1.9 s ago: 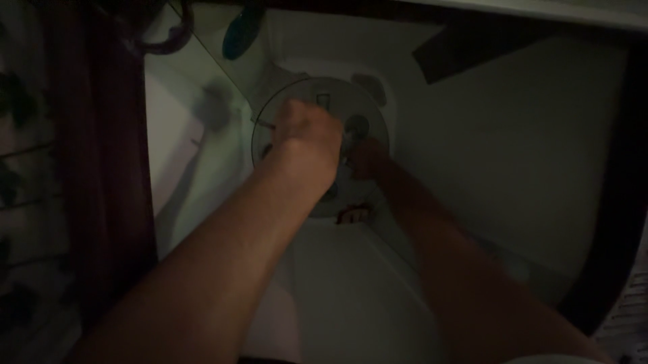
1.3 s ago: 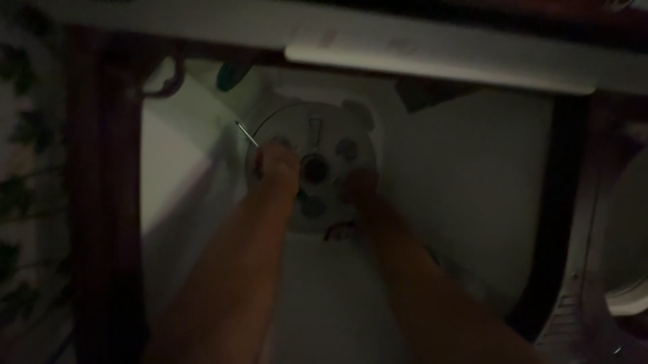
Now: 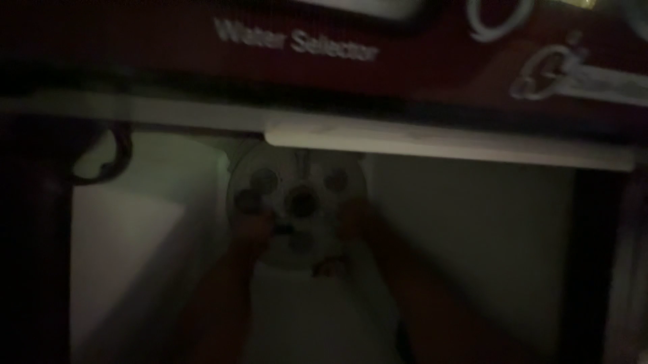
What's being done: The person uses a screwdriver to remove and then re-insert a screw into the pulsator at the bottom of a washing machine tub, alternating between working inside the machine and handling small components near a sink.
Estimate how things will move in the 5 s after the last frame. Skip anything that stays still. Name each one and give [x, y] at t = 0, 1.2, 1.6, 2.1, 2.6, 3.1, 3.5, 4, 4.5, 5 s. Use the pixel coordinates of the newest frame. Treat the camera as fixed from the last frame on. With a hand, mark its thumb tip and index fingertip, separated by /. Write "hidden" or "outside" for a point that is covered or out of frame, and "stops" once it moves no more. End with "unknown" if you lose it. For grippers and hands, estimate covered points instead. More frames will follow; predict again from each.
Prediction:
green-handled screwdriver: [263, 226] [272, 217] [268, 221] [285, 214] [284, 200] [289, 196] [289, 191] [289, 198] [275, 190] [273, 198]
left hand: [266, 224]/[269, 213] [274, 203]/[270, 207] [266, 224]/[273, 212] [276, 219]/[278, 212] [298, 202]/[290, 192] [297, 201]/[286, 198] [294, 200]/[287, 195] [294, 206]/[288, 199] [279, 206]/[274, 198] [285, 209]/[282, 199]
right hand: [341, 227]/[348, 213] [342, 229]/[352, 220] [340, 235]/[352, 226] [338, 238]/[351, 228] [334, 240]/[350, 234] [338, 238]/[354, 232] [338, 237]/[353, 231] [338, 234]/[351, 227] [336, 234]/[349, 225] [329, 234]/[342, 224]

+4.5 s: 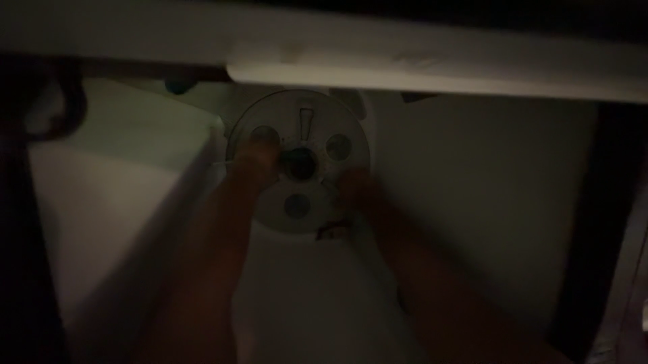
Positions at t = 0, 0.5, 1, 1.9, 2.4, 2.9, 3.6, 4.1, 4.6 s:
green-handled screwdriver: [268, 158] [267, 166] [292, 169] [334, 176] [322, 235] [316, 244] [311, 228] outside outside
left hand: [273, 174]/[268, 166] [280, 177]/[276, 166] [296, 179]/[292, 169] [303, 172]/[300, 148] [263, 235]/[266, 214] [265, 226]/[254, 203] [259, 222]/[251, 212] outside outside
right hand: [333, 199]/[346, 190] [326, 200]/[339, 189] [320, 170]/[331, 163] [326, 194]/[337, 183] [311, 231]/[327, 220] [311, 255]/[324, 242] [315, 240]/[315, 228] outside outside

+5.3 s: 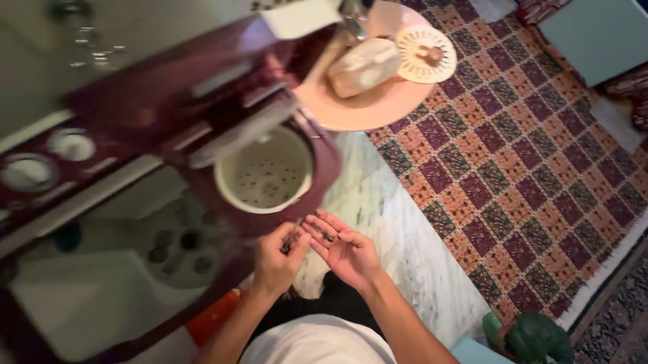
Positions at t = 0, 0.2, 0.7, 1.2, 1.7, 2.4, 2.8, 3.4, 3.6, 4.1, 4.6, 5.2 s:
green-handled screwdriver: [289, 244] [376, 215] [445, 154] [447, 60] [428, 29] [425, 13] [418, 14] [417, 25] [417, 28] [417, 32] [434, 14] [437, 23]
small metal screw: [329, 238] [397, 214] [454, 154] [447, 82] [445, 38] [383, 11] hidden hidden hidden hidden hidden hidden
left hand: [304, 234]/[299, 239] [387, 218]/[379, 209] [449, 158]/[445, 151] [454, 69]/[450, 67] [431, 33]/[428, 32] [426, 16]/[421, 15] [419, 16]/[413, 16] [412, 21]/[408, 21] [412, 24]/[408, 24] [404, 30]/[402, 28] [422, 13]/[413, 14] [422, 45]/[413, 43]
right hand: [341, 233]/[319, 211] [406, 207]/[378, 193] [466, 146]/[444, 138] [453, 81]/[446, 82] [453, 36]/[447, 42] [388, 14]/[385, 15] [369, 7]/[364, 8] [397, 11]/[387, 16] [399, 17]/[391, 22] [421, 20]/[411, 26] [444, 29]/[432, 29] [446, 37]/[444, 32]

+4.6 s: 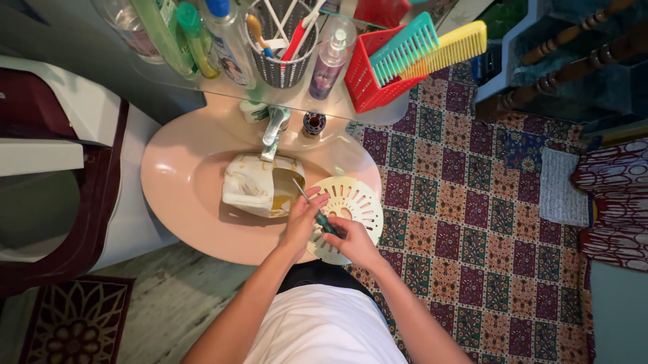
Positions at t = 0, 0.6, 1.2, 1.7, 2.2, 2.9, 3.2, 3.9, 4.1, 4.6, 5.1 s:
green-handled screwdriver: [319, 214] [360, 214] [357, 216] [355, 217] [355, 217] [345, 222] stops
small metal screw: hidden hidden hidden hidden hidden [335, 128] [322, 130] [334, 132] [333, 130] [317, 131] hidden
left hand: [317, 200]/[318, 190] [315, 225]/[318, 213] [309, 226]/[313, 217] [306, 224]/[310, 214] [307, 223]/[311, 212] [287, 203]/[290, 192] [281, 204]/[284, 193] [281, 201]/[285, 190] [281, 200]/[283, 190] [281, 201]/[285, 191] [276, 205]/[279, 192]
right hand: [324, 237]/[324, 223] [361, 236]/[369, 227] [361, 236]/[368, 225] [359, 230]/[363, 220] [360, 221]/[362, 214] [323, 127]/[325, 117] [314, 129]/[316, 120] [320, 129]/[327, 124] [321, 125]/[327, 123] [306, 130]/[310, 120] [308, 125]/[307, 118]

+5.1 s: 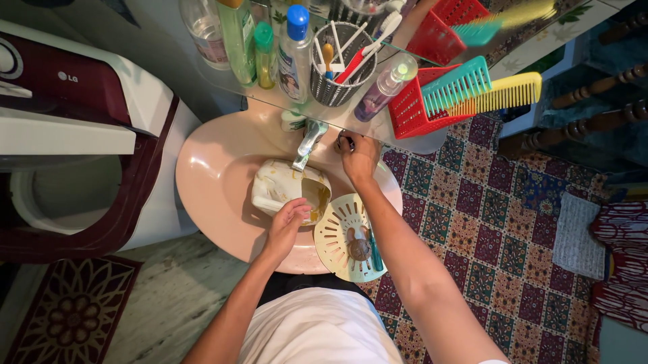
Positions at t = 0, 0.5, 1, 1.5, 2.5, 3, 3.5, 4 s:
green-handled screwdriver: [373, 241] [373, 241] [373, 241] [374, 234] [369, 240] [383, 256] [388, 235] [376, 234]
left hand: [302, 213]/[305, 201] [304, 215]/[308, 203] [313, 213]/[308, 192] [344, 218]/[348, 222] [359, 211]/[364, 213] [352, 182]/[356, 182] [369, 221]/[375, 227] [332, 216]/[341, 219]
right hand: [344, 140]/[344, 134] [345, 137]/[347, 133] [351, 165]/[352, 164] [379, 226]/[383, 221] [371, 237]/[357, 236] [382, 242]/[373, 257] [370, 239]/[376, 231] [375, 246]/[380, 235]

